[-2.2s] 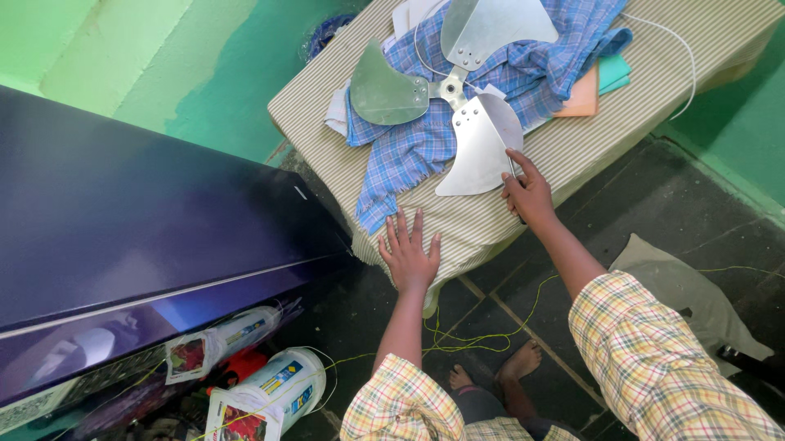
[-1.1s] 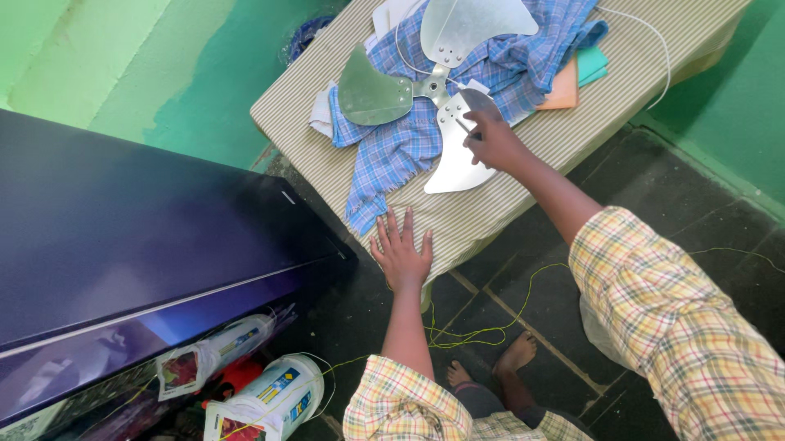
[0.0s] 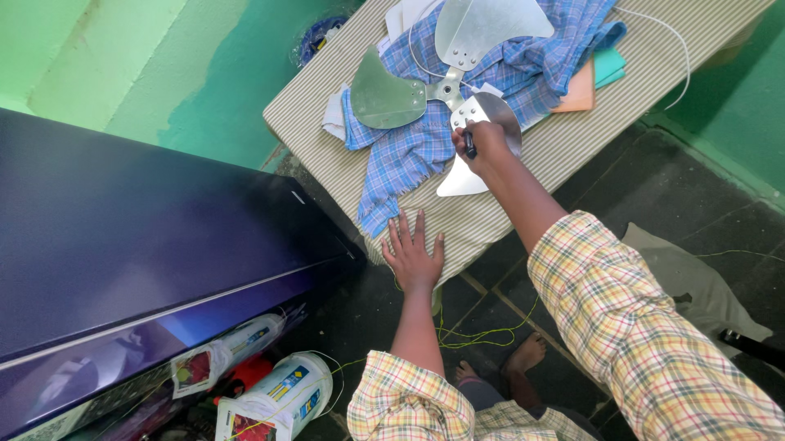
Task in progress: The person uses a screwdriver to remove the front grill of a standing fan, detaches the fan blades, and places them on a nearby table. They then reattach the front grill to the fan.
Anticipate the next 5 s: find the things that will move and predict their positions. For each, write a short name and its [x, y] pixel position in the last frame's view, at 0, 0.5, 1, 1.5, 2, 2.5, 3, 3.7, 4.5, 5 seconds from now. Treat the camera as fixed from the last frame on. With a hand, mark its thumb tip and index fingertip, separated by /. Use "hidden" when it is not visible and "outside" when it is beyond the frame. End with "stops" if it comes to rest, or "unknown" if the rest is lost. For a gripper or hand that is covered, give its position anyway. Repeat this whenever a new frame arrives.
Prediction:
black-handled screwdriver: [469, 142] [482, 193] [573, 255] outside outside outside outside outside outside outside
left hand: [439, 235]/[419, 212] [432, 239]/[412, 214] [443, 228]/[420, 206] [474, 257]/[441, 241] outside outside outside outside outside outside
right hand: [467, 123]/[459, 130] [468, 194]/[474, 174] [564, 254]/[563, 247] outside outside outside outside outside outside outside

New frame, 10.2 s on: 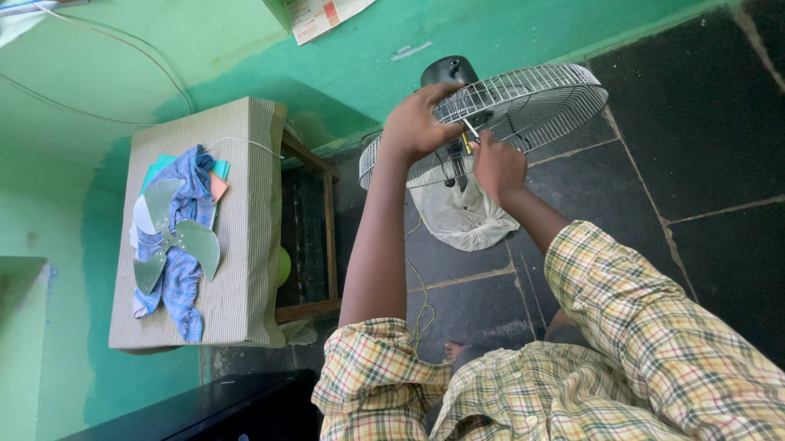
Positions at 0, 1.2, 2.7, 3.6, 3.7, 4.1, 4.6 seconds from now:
black-handled screwdriver: [476, 135] [473, 142] [473, 142] [469, 150] [468, 154] [462, 172] [456, 159]
left hand: [459, 127]/[459, 82] [459, 127]/[452, 89] [460, 130]/[461, 84] [451, 124]/[436, 78] [442, 129]/[418, 94] [466, 173]/[463, 180] [447, 165]/[463, 168]
right hand: [474, 148]/[487, 147] [465, 140]/[480, 146] [465, 145]/[480, 146] [459, 151]/[460, 160] [459, 152]/[458, 161] [456, 153]/[452, 156] [464, 153]/[456, 164]

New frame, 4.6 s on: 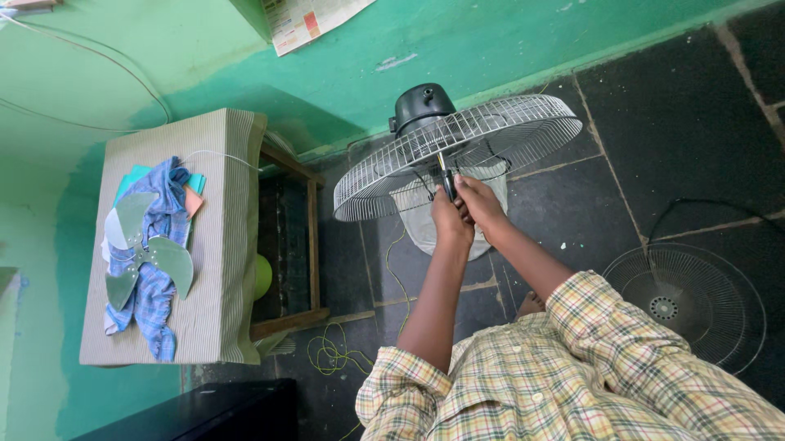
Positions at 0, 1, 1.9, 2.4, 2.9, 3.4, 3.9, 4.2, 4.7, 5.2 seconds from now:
left hand: [438, 185]/[454, 189] [434, 178]/[453, 186] [434, 171]/[453, 179] [441, 175]/[442, 180] [442, 170]/[446, 177] [443, 171]/[448, 182] [440, 177]/[452, 181] [444, 174]/[446, 183] [447, 177]/[450, 187] [450, 174]/[440, 180]
right hand: [456, 177]/[448, 187] [429, 170]/[421, 130] [430, 173]/[427, 133] [430, 165]/[428, 129] [430, 165]/[430, 127] [429, 165]/[431, 127] [426, 164]/[428, 127] [427, 167]/[430, 128] stops

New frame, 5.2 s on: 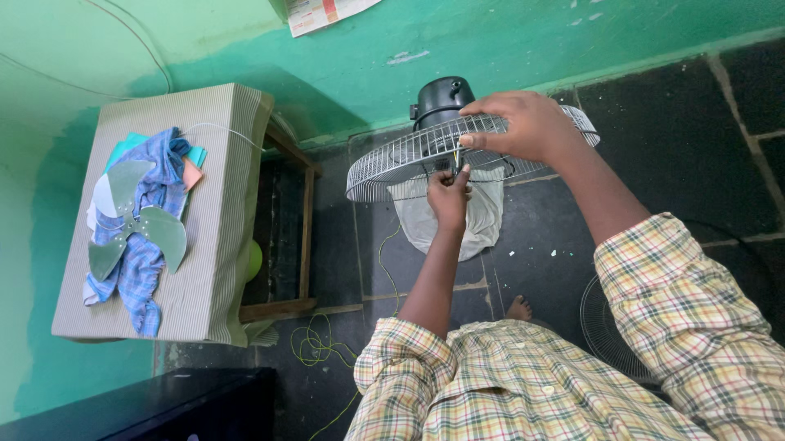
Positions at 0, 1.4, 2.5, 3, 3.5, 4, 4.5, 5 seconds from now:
left hand: [467, 167]/[455, 173] [456, 159]/[466, 170] [454, 164]/[460, 170] [455, 165]/[458, 175] [459, 164]/[457, 173] [452, 161]/[462, 172] [445, 165]/[465, 170] [439, 166]/[458, 174]
right hand: [461, 150]/[466, 116] [461, 148]/[466, 113] [459, 145]/[466, 113] [460, 144]/[468, 113] [461, 136]/[471, 111] [470, 128]/[483, 107] [457, 133]/[470, 118] [455, 134]/[471, 121]

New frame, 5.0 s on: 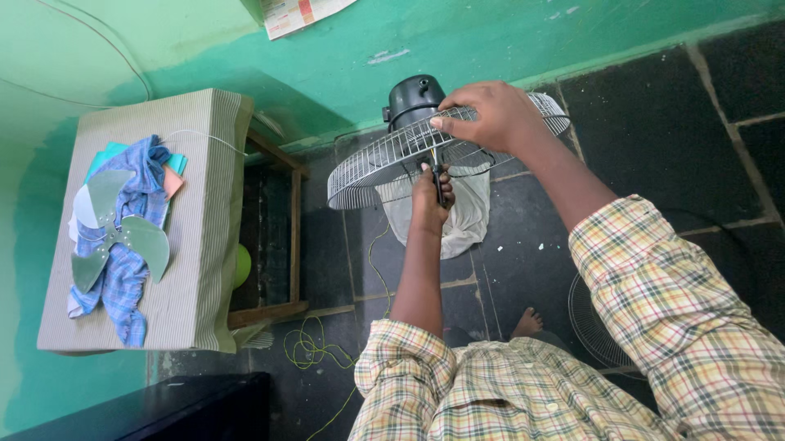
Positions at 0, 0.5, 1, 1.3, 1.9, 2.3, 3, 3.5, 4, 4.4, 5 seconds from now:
left hand: [422, 163]/[442, 170] [425, 161]/[439, 171] [436, 160]/[437, 172] [426, 161]/[442, 172] [434, 164]/[444, 176] [448, 173]/[436, 173] [447, 170]/[444, 174] [449, 168]/[442, 173] [448, 168]/[439, 174] [437, 166]/[441, 174] [446, 166]/[443, 174]

